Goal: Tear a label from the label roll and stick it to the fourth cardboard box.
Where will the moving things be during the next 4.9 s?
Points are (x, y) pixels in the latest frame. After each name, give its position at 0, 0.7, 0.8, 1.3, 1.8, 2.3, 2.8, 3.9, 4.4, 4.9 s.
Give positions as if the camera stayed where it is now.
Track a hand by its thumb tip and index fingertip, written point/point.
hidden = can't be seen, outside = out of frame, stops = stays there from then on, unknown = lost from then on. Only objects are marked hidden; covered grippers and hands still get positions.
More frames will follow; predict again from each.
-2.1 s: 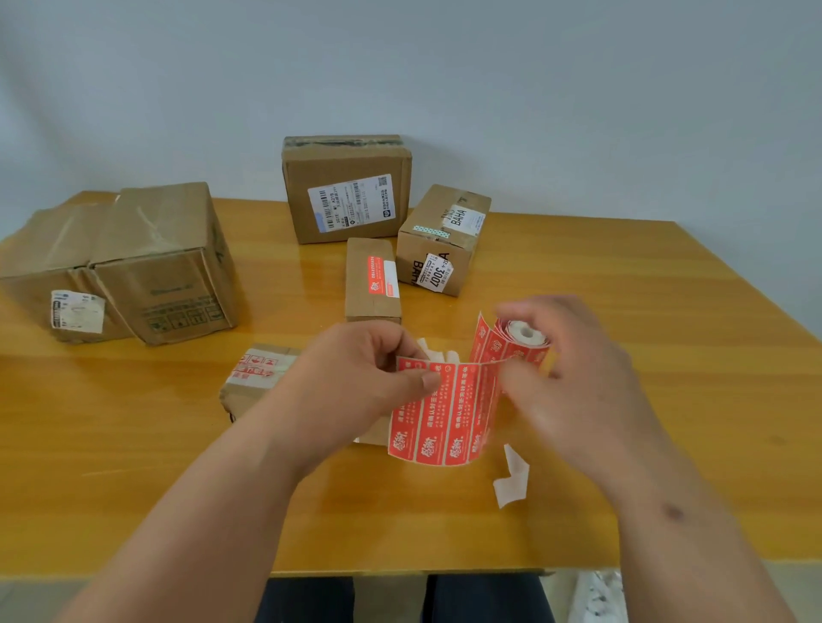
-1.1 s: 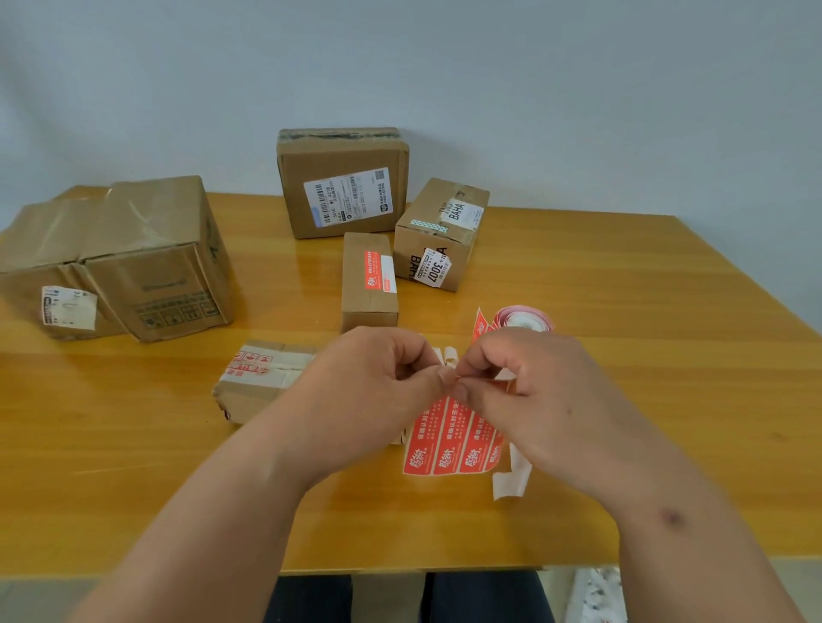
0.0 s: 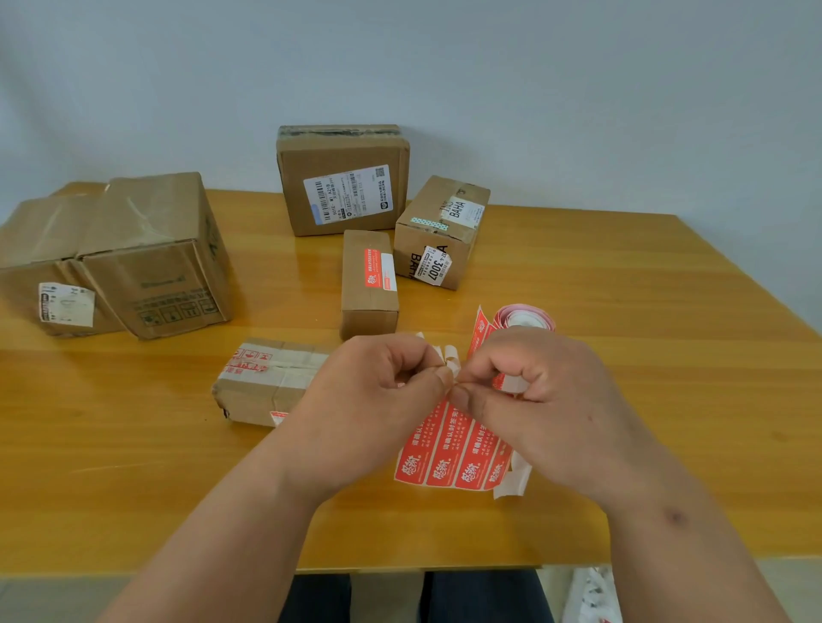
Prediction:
sheet of red labels: (455, 443) (461, 425) (461, 425) (458, 420) (458, 412) (471, 411) (484, 406) (501, 474) stops
single red label: hidden hidden hidden hidden (426, 388) (435, 379) (431, 362) (421, 362) (418, 371) (443, 360)
left hand: (461, 368)/(446, 404) (456, 343)/(444, 386) (453, 341)/(444, 384) (448, 328)/(441, 370) (453, 351)/(438, 380) (460, 346)/(443, 376) (445, 332)/(435, 359) (438, 326)/(433, 359) (448, 345)/(421, 340) (449, 347)/(448, 359)
right hand: (442, 385)/(465, 406) (440, 383)/(463, 391) (437, 383)/(466, 392) (433, 397)/(457, 378) (442, 386)/(480, 403) (440, 392)/(463, 387) (442, 392)/(487, 405) (465, 320)/(464, 313) (458, 349)/(452, 367) (443, 351)/(435, 368)

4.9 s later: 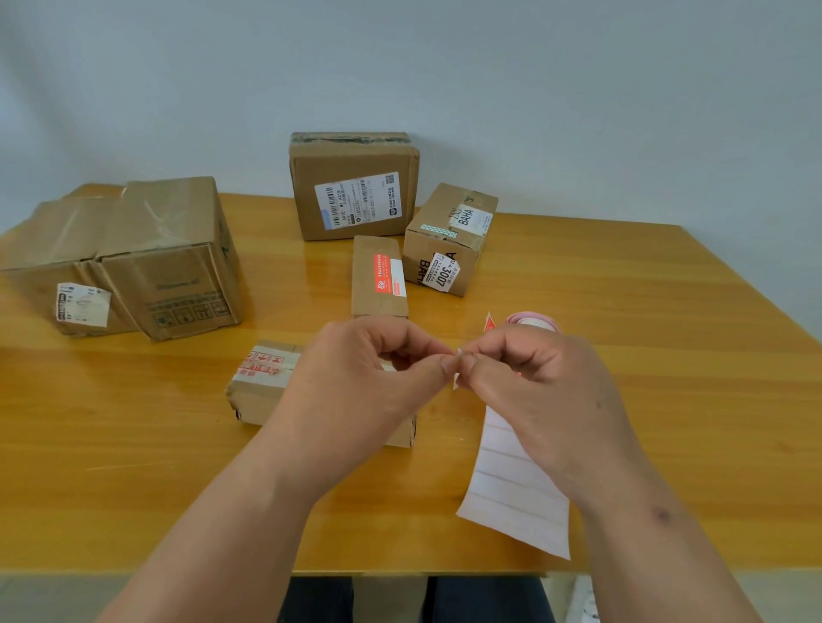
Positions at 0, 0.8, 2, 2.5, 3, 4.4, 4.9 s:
single red label: (457, 366) (379, 326) (385, 364) (322, 345) (296, 353) (308, 369) (310, 369)
left hand: (463, 354)/(463, 365) (349, 300)/(363, 308) (372, 353)/(377, 345) (314, 325)/(316, 339) (296, 335)/(300, 312) (311, 351)/(302, 334) (294, 342)/(298, 324)
right hand: (457, 357)/(449, 374) (518, 402)/(521, 415) (434, 343)/(423, 349) (378, 335)/(361, 338) (352, 343)/(355, 314) (350, 354)/(354, 334) (375, 349)/(373, 336)

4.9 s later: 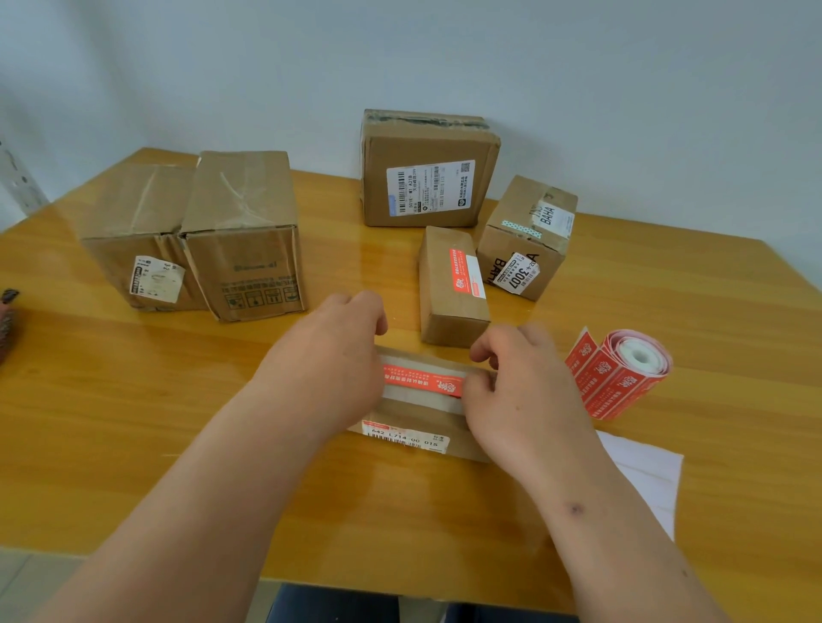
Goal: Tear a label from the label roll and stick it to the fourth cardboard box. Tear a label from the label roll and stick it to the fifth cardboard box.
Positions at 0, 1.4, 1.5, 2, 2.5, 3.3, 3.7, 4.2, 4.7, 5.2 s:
sheet of red labels: (642, 482) (642, 482) (642, 482) (642, 482) (642, 482) (642, 482) (642, 482) (642, 482) (642, 482) (588, 488)
single red label: (421, 382) (419, 385) (416, 383) (380, 276) stops
long taped cardboard box: (411, 405) (411, 405) (411, 405) (403, 355) (399, 316) (403, 332) (409, 277) (397, 261) stops
left hand: (379, 341)/(384, 322) (410, 371)/(392, 330) (373, 363)/(383, 325) (376, 359)/(365, 316) (365, 335)/(384, 286) (386, 338)/(381, 279) (385, 306)/(370, 244) (300, 255)/(289, 215) (446, 356)/(448, 321) (548, 476)/(561, 419)
right hand: (469, 359)/(467, 344) (439, 377)/(456, 351) (444, 387)/(456, 343) (374, 377)/(434, 324) (382, 362)/(403, 318) (442, 339)/(460, 325) (411, 334)/(416, 286) (345, 296)/(337, 270) (486, 540)/(514, 456) (564, 489)/(577, 502)

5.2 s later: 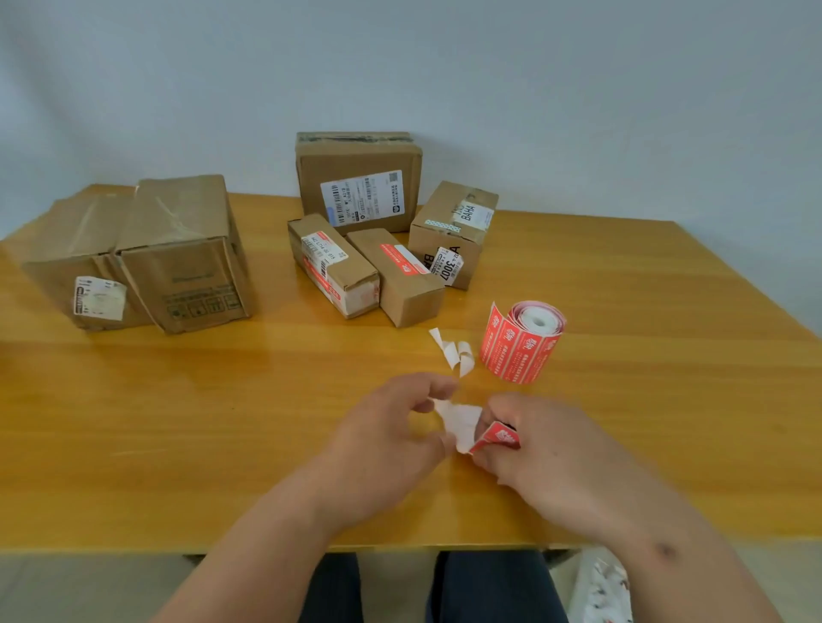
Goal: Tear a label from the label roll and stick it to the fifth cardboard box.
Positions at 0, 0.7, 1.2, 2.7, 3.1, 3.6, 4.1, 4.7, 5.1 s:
sheet of red labels: (497, 437) (472, 347) (374, 441) (436, 420) (427, 434) (430, 440) (426, 439) (437, 434) (441, 429)
left hand: (455, 427)/(465, 377) (431, 362)/(456, 355) (333, 325)/(355, 314) (456, 356)/(450, 369) (440, 358)/(437, 390) (437, 369)/(431, 405) (440, 370)/(434, 406) (439, 360)/(434, 399) (434, 349)/(430, 389)
right hand: (466, 434)/(476, 442) (501, 339)/(498, 338) (394, 392)/(383, 401) (430, 366)/(443, 390) (426, 373)/(444, 397) (422, 390)/(439, 409) (422, 396)/(442, 413) (421, 400)/(462, 412) (422, 416)/(451, 402)

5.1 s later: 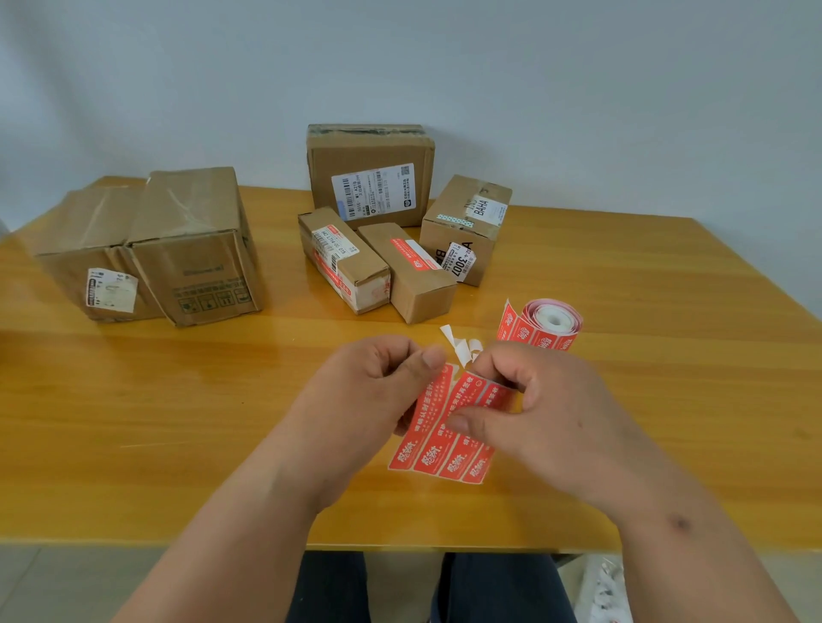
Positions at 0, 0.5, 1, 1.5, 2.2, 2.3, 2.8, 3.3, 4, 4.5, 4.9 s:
sheet of red labels: (453, 429) (461, 427) (471, 431) (476, 428) (474, 416) (474, 414) (481, 407) (490, 476) stops
single red label: (421, 416) (422, 409) (426, 398) (422, 392) (411, 376) (408, 373) (379, 354) (394, 360) (404, 366) (427, 348) (459, 338)
left hand: (449, 347)/(444, 388) (449, 356)/(438, 388) (448, 350)/(441, 383) (443, 357)/(435, 382) (421, 341)/(417, 367) (413, 338)/(413, 365) (371, 326)/(382, 345) (391, 327)/(399, 348) (413, 332)/(414, 356) (407, 327)/(375, 319) (448, 368)/(446, 373)
right hand: (435, 416)/(465, 402) (436, 399)/(475, 411) (433, 399)/(467, 407) (431, 395)/(471, 411) (437, 403)/(466, 409) (438, 404)/(466, 415) (460, 397)/(477, 402) (466, 335)/(484, 311) (422, 391)/(417, 403) (437, 381)/(438, 404) (444, 362)/(446, 387)

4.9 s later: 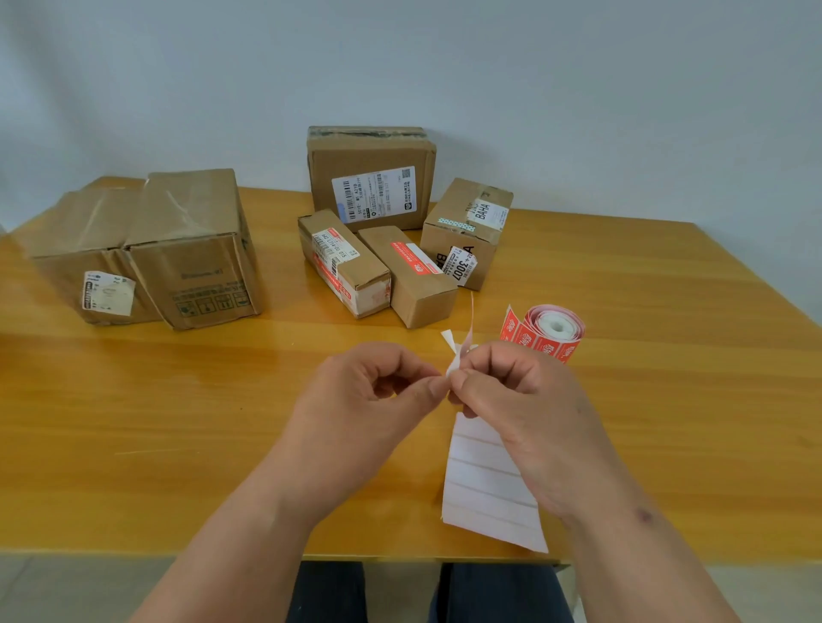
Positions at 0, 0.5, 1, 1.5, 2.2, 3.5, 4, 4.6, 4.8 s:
single red label: (462, 347) (417, 359) (411, 334) (435, 361) (339, 326) (201, 189) (279, 200) (364, 242) (377, 242)
large creased cardboard box: (193, 248) (193, 248) (193, 248) (193, 248) (193, 248) (193, 248) (244, 264) (298, 314) (308, 331)
left hand: (450, 377)/(449, 382) (374, 342)/(380, 362) (363, 327)/(372, 345) (389, 340)/(391, 342) (258, 295)/(283, 295) (109, 231)/(82, 186) (213, 273)/(214, 240) (263, 270)/(206, 223) (265, 273)/(196, 247)
right hand: (447, 371)/(449, 396) (469, 389)/(471, 409) (490, 365)/(496, 384) (445, 349)/(441, 343) (369, 329)/(360, 317) (205, 191)/(217, 203) (281, 213)/(280, 217) (362, 255)/(359, 259) (381, 250)/(379, 259)

